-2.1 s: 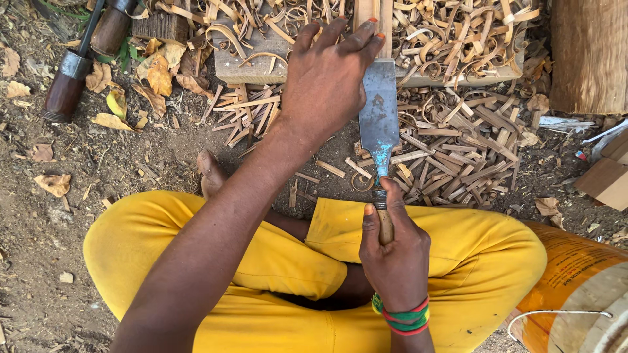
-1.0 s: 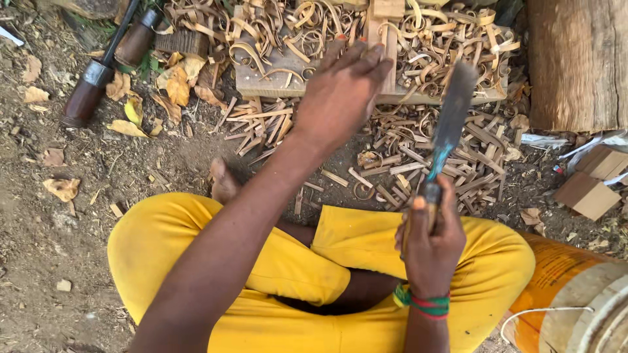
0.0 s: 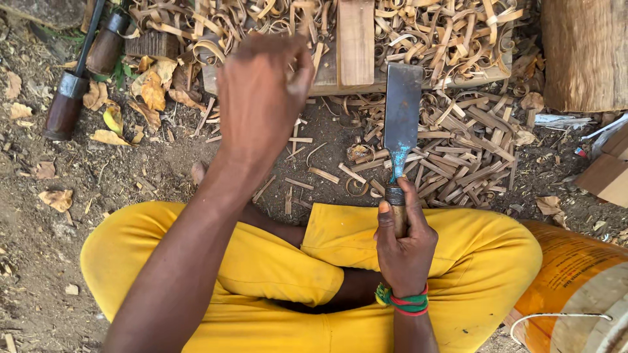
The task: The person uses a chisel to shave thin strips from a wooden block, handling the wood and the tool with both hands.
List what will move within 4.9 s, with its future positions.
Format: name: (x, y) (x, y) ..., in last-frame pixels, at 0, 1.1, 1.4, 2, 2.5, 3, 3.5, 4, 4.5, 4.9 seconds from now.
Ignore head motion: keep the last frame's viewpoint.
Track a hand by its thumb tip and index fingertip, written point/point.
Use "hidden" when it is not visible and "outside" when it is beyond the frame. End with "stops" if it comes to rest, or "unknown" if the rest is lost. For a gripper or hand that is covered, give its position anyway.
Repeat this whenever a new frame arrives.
wide flat chisel with blue-stained neck: (399, 150) (399, 151) (390, 151) (393, 154) (401, 156) (380, 154) (379, 155) (376, 143) (367, 87) (423, 147)
left hand: (298, 51)/(304, 45) (360, 65)/(351, 49) (354, 71)/(358, 41) (351, 71)/(361, 44) (349, 76)/(361, 41) (339, 71)/(363, 38) (343, 71)/(362, 38) (373, 135)/(373, 99) (365, 60)/(379, 25) (347, 70)/(367, 42)
right hand: (382, 204)/(398, 178) (382, 207)/(400, 180) (376, 206)/(391, 180) (382, 209)/(395, 183) (385, 217)/(405, 188) (371, 213)/(388, 184) (370, 213)/(383, 180) (362, 203)/(378, 169) (351, 143)/(365, 105) (401, 201)/(415, 173)

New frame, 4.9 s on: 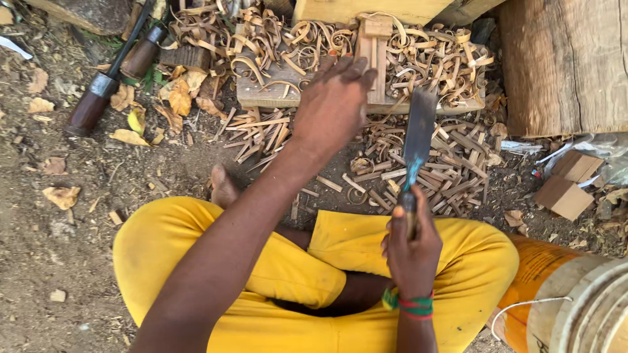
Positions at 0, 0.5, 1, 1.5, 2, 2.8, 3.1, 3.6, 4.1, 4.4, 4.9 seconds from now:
wide flat chisel with blue-stained neck: (415, 163) (381, 166) (373, 141) (396, 131) (401, 161) (388, 167) (378, 168) stops
left hand: (353, 96)/(371, 74) (344, 88)/(365, 66) (370, 119)/(368, 110) (350, 90)/(367, 58) (360, 99)/(363, 85) (341, 91)/(365, 78) (350, 95)/(366, 77) (343, 96)/(365, 75) (346, 97)/(364, 78) (347, 95)/(365, 75) (347, 91)/(371, 73)
right hand: (397, 209)/(408, 186) (374, 216)/(386, 190) (364, 185)/(373, 156) (381, 170)/(395, 144) (387, 210)/(400, 187) (373, 217)/(391, 191) (369, 219)/(384, 195) (367, 218)/(380, 194) stops

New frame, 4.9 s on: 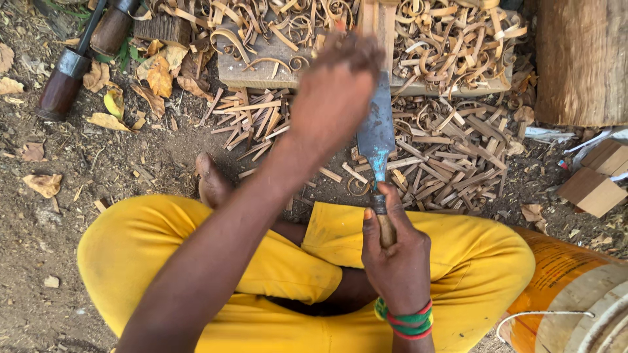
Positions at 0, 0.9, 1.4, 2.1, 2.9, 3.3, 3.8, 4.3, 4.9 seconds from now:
wide flat chisel with blue-stained neck: (378, 156) (369, 95) (440, 155) (376, 170) (402, 161) (403, 160) (403, 162) (378, 153) (374, 99)
thin pale wooden strip: (377, 24) hidden hidden (374, 26) (359, 37) (375, 27) (379, 26) (381, 26) hidden
left hand: (349, 68)/(377, 45) (373, 82)/(386, 57) (356, 67)/(381, 59) (373, 23)/outside (368, 19)/(369, 0) (349, 65)/(364, 56) (359, 69)/(373, 46) (354, 68)/(374, 44) (341, 61)/(351, 46)
right hand: (368, 213)/(380, 184) (356, 149)/(372, 115) (411, 204)/(429, 181) (373, 220)/(385, 198) (389, 217)/(401, 192) (390, 216)/(400, 192) (387, 215)/(404, 189) (368, 207)/(382, 177) (357, 158)/(372, 123)

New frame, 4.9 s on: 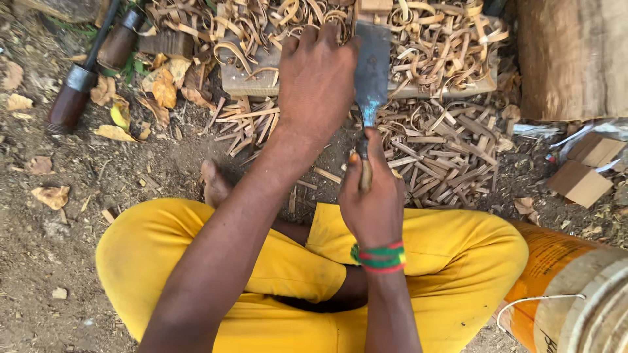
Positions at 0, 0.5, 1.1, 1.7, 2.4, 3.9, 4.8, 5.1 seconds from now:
wide flat chisel with blue-stained neck: (369, 103) (432, 156) (405, 158) (400, 155) (395, 155) (503, 183) (500, 178) (495, 176)
thin pale wooden strip: hidden hidden (353, 29) (337, 56) hidden hidden hidden hidden
left hand: (336, 68)/(344, 54) (349, 64)/(377, 43) (351, 12)/outside (337, 38)/(343, 23) (264, 68)/(271, 45) (512, 331)/(541, 319) (457, 215)/(468, 219) (419, 229)/(427, 233)
right hand: (355, 159)/(368, 125) (415, 202)/(420, 178) (390, 204)/(401, 181) (386, 201)/(399, 179) (382, 199)/(395, 178) (468, 227)/(499, 209) (466, 221)/(501, 206) (465, 218)/(503, 204)

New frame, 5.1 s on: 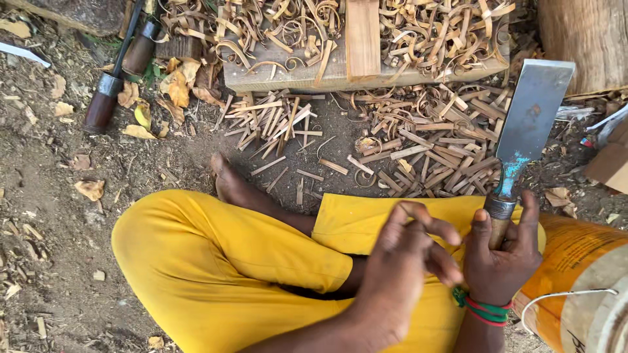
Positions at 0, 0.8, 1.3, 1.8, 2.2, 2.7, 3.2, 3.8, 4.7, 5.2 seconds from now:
wide flat chisel with blue-stained neck: (513, 163) (529, 170) (523, 167) (547, 173) (545, 173) (546, 174) (537, 171) (535, 162) (531, 157) (527, 160)
short flat brown wooden slat: hidden hidden hidden hidden hidden hidden hidden (405, 148) (368, 98) (361, 106)
left hand: (423, 217)/(431, 221) (183, 214)/(195, 189) (258, 229)/(250, 203) (291, 210)/(260, 208) (340, 236)/(329, 229) (419, 168)/(431, 159) (438, 162)/(444, 159) (402, 144)/(408, 124) (373, 110)/(371, 76) (367, 110)/(362, 78)
right hand: (481, 209)/(525, 193) (490, 216)/(529, 197) (486, 215)/(524, 195) (504, 219)/(535, 197) (504, 221)/(534, 197) (504, 221)/(534, 197) (497, 218)/(527, 195) (495, 210)/(526, 186) (497, 206)/(527, 184) (492, 209)/(524, 187)

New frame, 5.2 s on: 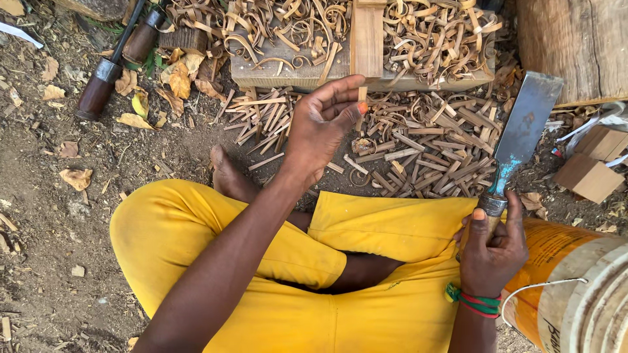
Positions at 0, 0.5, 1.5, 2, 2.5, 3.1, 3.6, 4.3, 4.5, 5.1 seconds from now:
wide flat chisel with blue-stained neck: (508, 165) (505, 165) (502, 166) (500, 166) (496, 164) (492, 164) (437, 153) (430, 151) stops
short flat brown wooden slat: (361, 108) (359, 104) (369, 108) (361, 110) (365, 74) (369, 34) (374, 30) hidden hidden hidden
left hand: (367, 112)/(363, 81) (355, 103)/(353, 78) (361, 120)/(374, 97) (364, 113)/(362, 83) (365, 71)/(362, 21) (361, 27)/(358, 13) (368, 63)/(384, 38) (374, 21)/(362, 8) (372, 23)/(357, 35) (354, 52)/(368, 37)
right hand: (477, 209)/(505, 189) (477, 210)/(505, 191) (473, 211)/(503, 193) (472, 210)/(502, 191) (469, 211)/(496, 192) (466, 210)/(493, 190) (423, 203)/(442, 181) (418, 198)/(435, 177) stops

